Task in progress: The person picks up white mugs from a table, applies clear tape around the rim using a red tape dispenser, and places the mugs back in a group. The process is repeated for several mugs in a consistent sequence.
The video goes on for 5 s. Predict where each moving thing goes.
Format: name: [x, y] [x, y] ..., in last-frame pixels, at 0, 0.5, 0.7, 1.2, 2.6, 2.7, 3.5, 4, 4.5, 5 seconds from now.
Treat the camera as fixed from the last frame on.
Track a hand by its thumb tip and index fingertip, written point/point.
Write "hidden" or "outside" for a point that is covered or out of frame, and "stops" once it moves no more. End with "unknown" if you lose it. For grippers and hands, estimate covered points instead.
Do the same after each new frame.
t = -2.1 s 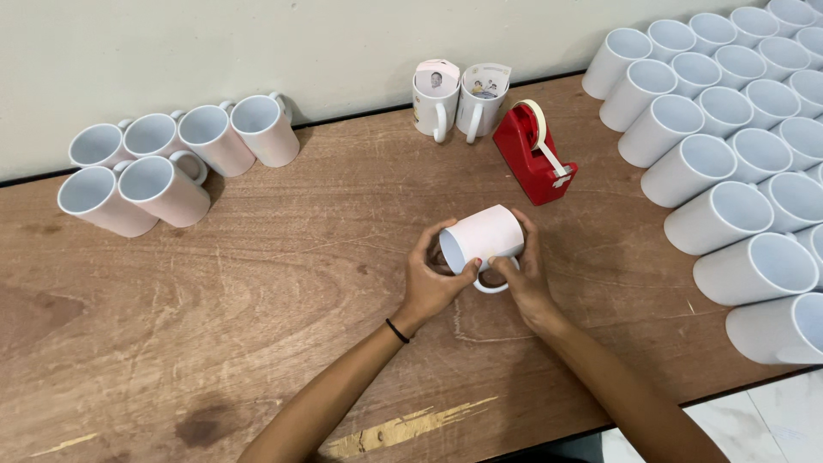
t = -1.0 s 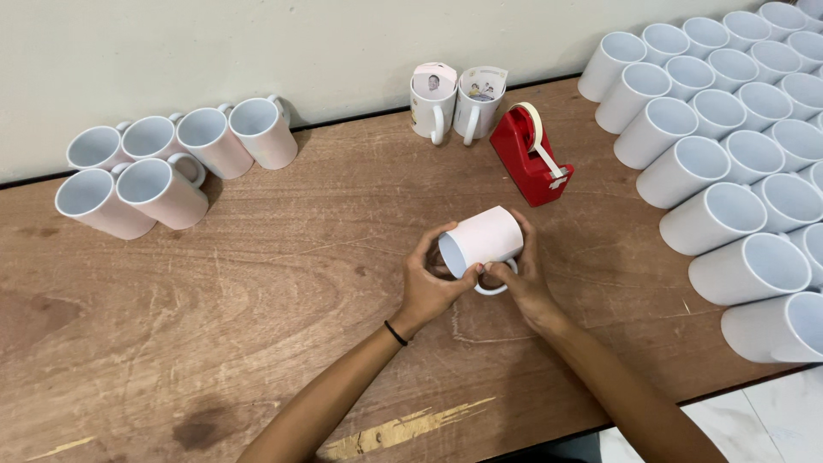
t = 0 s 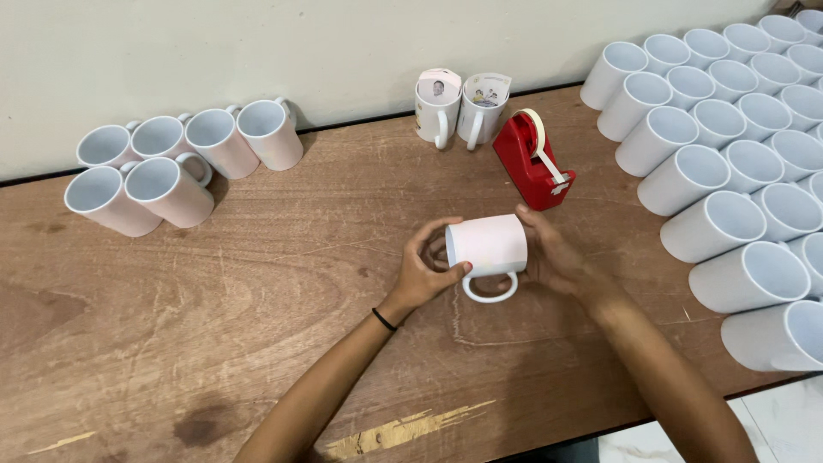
white mug with paper wrap: [487, 247] [478, 255] [471, 257] [459, 261] [457, 310] [457, 311] [455, 319] stops
small piece of tape: hidden hidden hidden hidden [563, 187] [563, 189] [486, 313] [483, 316] [480, 315] [475, 319]
left hand: [473, 266]/[459, 215] [458, 233]/[462, 214] [455, 225]/[452, 212] [446, 229]/[455, 218] [485, 294]/[500, 309] [485, 296]/[499, 311] [492, 299]/[483, 300] stops
right hand: [517, 202]/[478, 236] [504, 222]/[481, 243] [499, 229]/[472, 245] [501, 239]/[467, 234] [566, 188]/[583, 186] [564, 188]/[582, 186] [484, 321]/[507, 325] [481, 324]/[508, 329] [478, 321]/[516, 330] [471, 323]/[515, 339]

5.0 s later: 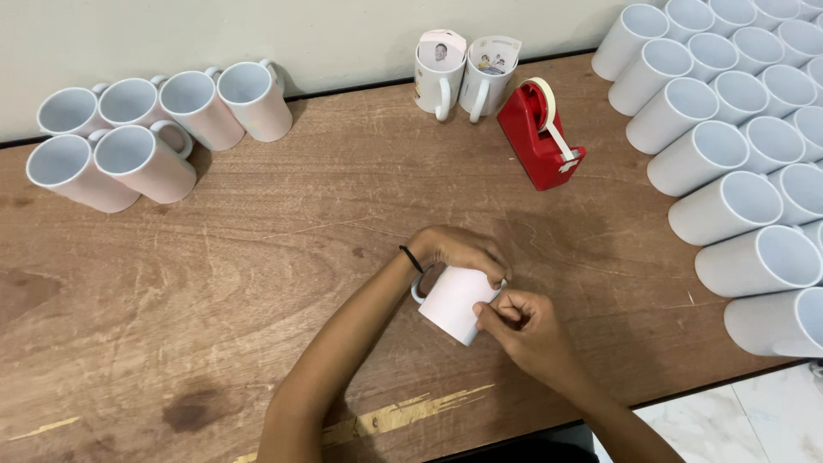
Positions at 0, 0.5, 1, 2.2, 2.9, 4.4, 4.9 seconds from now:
left hand: [499, 285]/[486, 287] [501, 290]/[490, 293] [505, 288]/[491, 291] [504, 291]/[490, 290] [503, 290]/[493, 292] [514, 287]/[494, 290] [517, 284]/[495, 287]
right hand: [476, 308]/[522, 326] [470, 306]/[522, 317] [472, 305]/[521, 321] [478, 310]/[518, 325] [479, 317]/[507, 323] [484, 303]/[494, 316] [477, 326]/[506, 317]

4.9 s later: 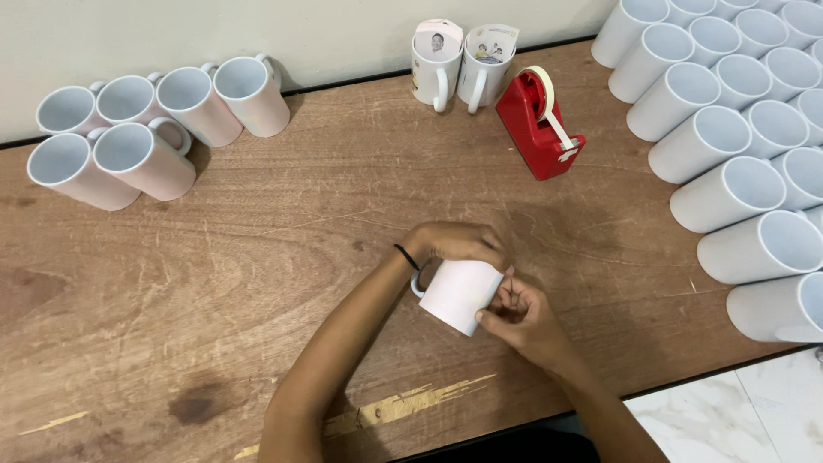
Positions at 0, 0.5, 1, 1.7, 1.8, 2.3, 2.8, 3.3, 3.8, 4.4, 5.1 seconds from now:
white mug with paper wrap: [460, 295] [492, 223] [507, 190] [502, 212] [501, 213] [440, 189] [434, 189] [433, 191] [433, 191] [435, 190] [441, 195]
pink printed photo paper: [438, 39] [438, 39] [438, 39] [438, 39] [438, 39] [438, 39] [435, 40] [436, 40] [435, 38] [446, 12] [481, 192]
left hand: [517, 273]/[495, 277] [495, 170]/[497, 188] [466, 184]/[465, 154] [476, 253]/[499, 168] [481, 244]/[493, 173] [427, 195]/[409, 165] [431, 208]/[412, 169] [428, 206]/[408, 164] [427, 206]/[407, 161] [428, 204]/[408, 164] [457, 194]/[428, 172]
right hand: [478, 316]/[506, 306] [478, 285]/[521, 205] [533, 186]/[498, 175] [527, 204]/[509, 189] [532, 194]/[501, 194] [470, 111]/[482, 98] [447, 51]/[459, 34] [442, 56]/[466, 47] [450, 35]/[462, 40] [461, 2]/[471, 7] [484, 221]/[484, 220]

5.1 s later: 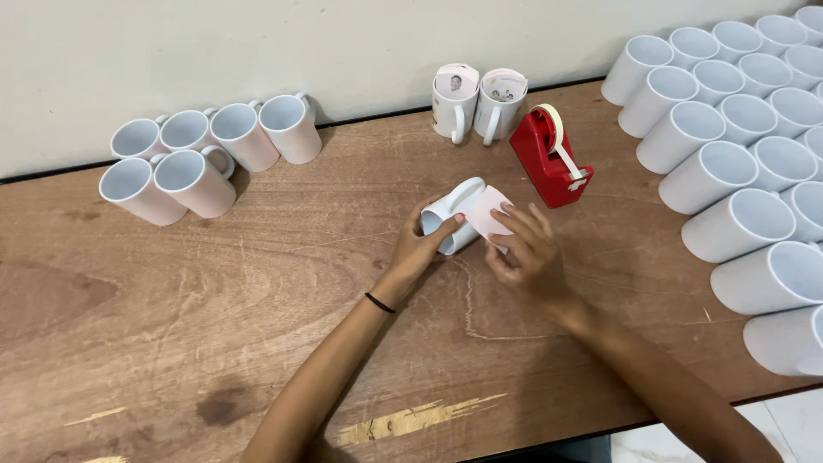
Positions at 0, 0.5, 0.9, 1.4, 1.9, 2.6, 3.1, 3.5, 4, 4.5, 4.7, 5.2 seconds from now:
white mug with paper wrap: [453, 216] [461, 219] [476, 234] [490, 248] [485, 257] [471, 257] [472, 267] [471, 267] [469, 265] [470, 259] [472, 254] [484, 239]
pink printed photo paper: [489, 213] [476, 223] [487, 262] [493, 277] [485, 282] [470, 277] [468, 282] [469, 279] [468, 276] [469, 267] [473, 259] [486, 231]
left hand: [467, 214]/[442, 196] [470, 230]/[444, 197] [470, 275]/[465, 209] [470, 294]/[478, 221] [463, 292]/[477, 221] [448, 283]/[469, 230] [449, 283]/[472, 238] [441, 276]/[461, 237] [451, 269]/[466, 230] [451, 259]/[465, 229] [455, 245]/[473, 233] [460, 230]/[443, 182]
right hand: [492, 241]/[491, 239] [478, 252]/[470, 247] [490, 265]/[490, 262] [495, 273]/[497, 291] [502, 296]/[507, 288] [495, 298]/[491, 279] [498, 310]/[493, 286] [494, 304]/[489, 271] [492, 303]/[490, 263] [492, 294]/[490, 250] [499, 289]/[500, 238] [506, 257]/[506, 216]

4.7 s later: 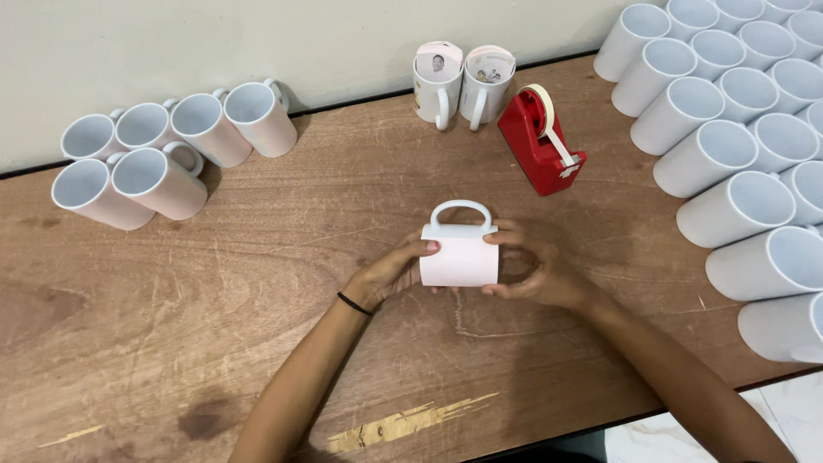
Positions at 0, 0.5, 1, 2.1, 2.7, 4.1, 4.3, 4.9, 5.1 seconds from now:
white mug with paper wrap: [459, 253] [471, 237] [476, 233] [470, 241] [472, 242] [475, 250] [474, 249] [480, 243] [483, 244]
pink printed photo paper: [459, 261] [472, 231] [476, 227] [471, 233] [473, 235] [476, 248] [475, 246] [485, 239] [489, 242]
small piece of tape: hidden hidden hidden hidden hidden [574, 174] [571, 169] [537, 250] [498, 266]
left hand: [440, 245]/[460, 229] [444, 232]/[425, 177] [449, 254]/[444, 195] [452, 256]/[448, 205] [454, 256]/[447, 209] [456, 271]/[454, 218] [456, 269]/[453, 216] [472, 263]/[455, 215] [474, 267]/[457, 218]
right hand: [488, 291]/[488, 237] [495, 256]/[495, 210] [503, 245]/[500, 203] [496, 259]/[492, 207] [561, 208]/[556, 162] [574, 176]/[591, 166] [571, 177]/[592, 160] [540, 252]/[567, 257] [499, 269]/[527, 284]

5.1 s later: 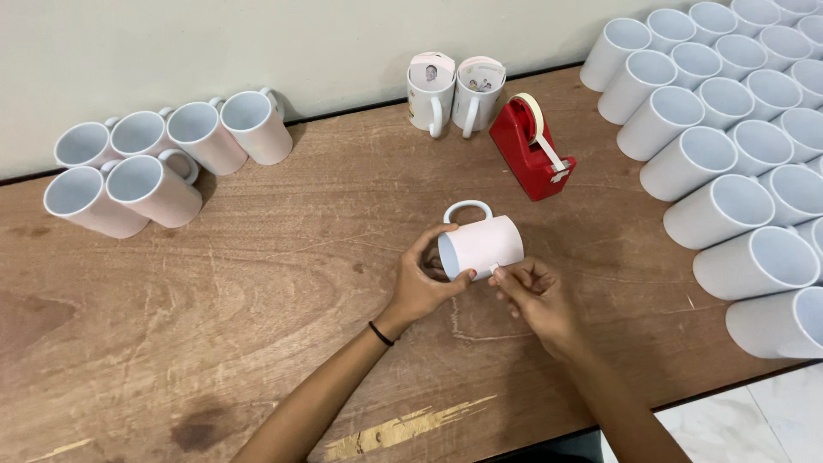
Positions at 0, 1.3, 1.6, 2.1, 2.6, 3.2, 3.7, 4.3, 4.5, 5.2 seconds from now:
white mug with paper wrap: [481, 247] [476, 244] [493, 255] [495, 254] [496, 253] [496, 252] [497, 254] [483, 244] [485, 255] [467, 258]
pink printed photo paper: [486, 244] [479, 240] [494, 247] [496, 249] [498, 252] [499, 251] [499, 252] [485, 244] [486, 258] [464, 268]
left hand: [472, 269]/[454, 222] [464, 263]/[446, 220] [477, 269]/[462, 223] [481, 275]/[461, 230] [489, 286]/[462, 235] [490, 289]/[463, 235] [490, 291]/[462, 238] [468, 275]/[448, 218] [461, 285]/[455, 223] [444, 235]/[445, 218]
right hand: [496, 271]/[524, 286] [491, 274]/[533, 270] [498, 267]/[549, 223] [513, 264]/[545, 223] [505, 280]/[547, 230] [510, 279]/[544, 231] [500, 288]/[545, 228] [553, 235]/[521, 215] [510, 221]/[480, 238] [490, 247]/[471, 234]

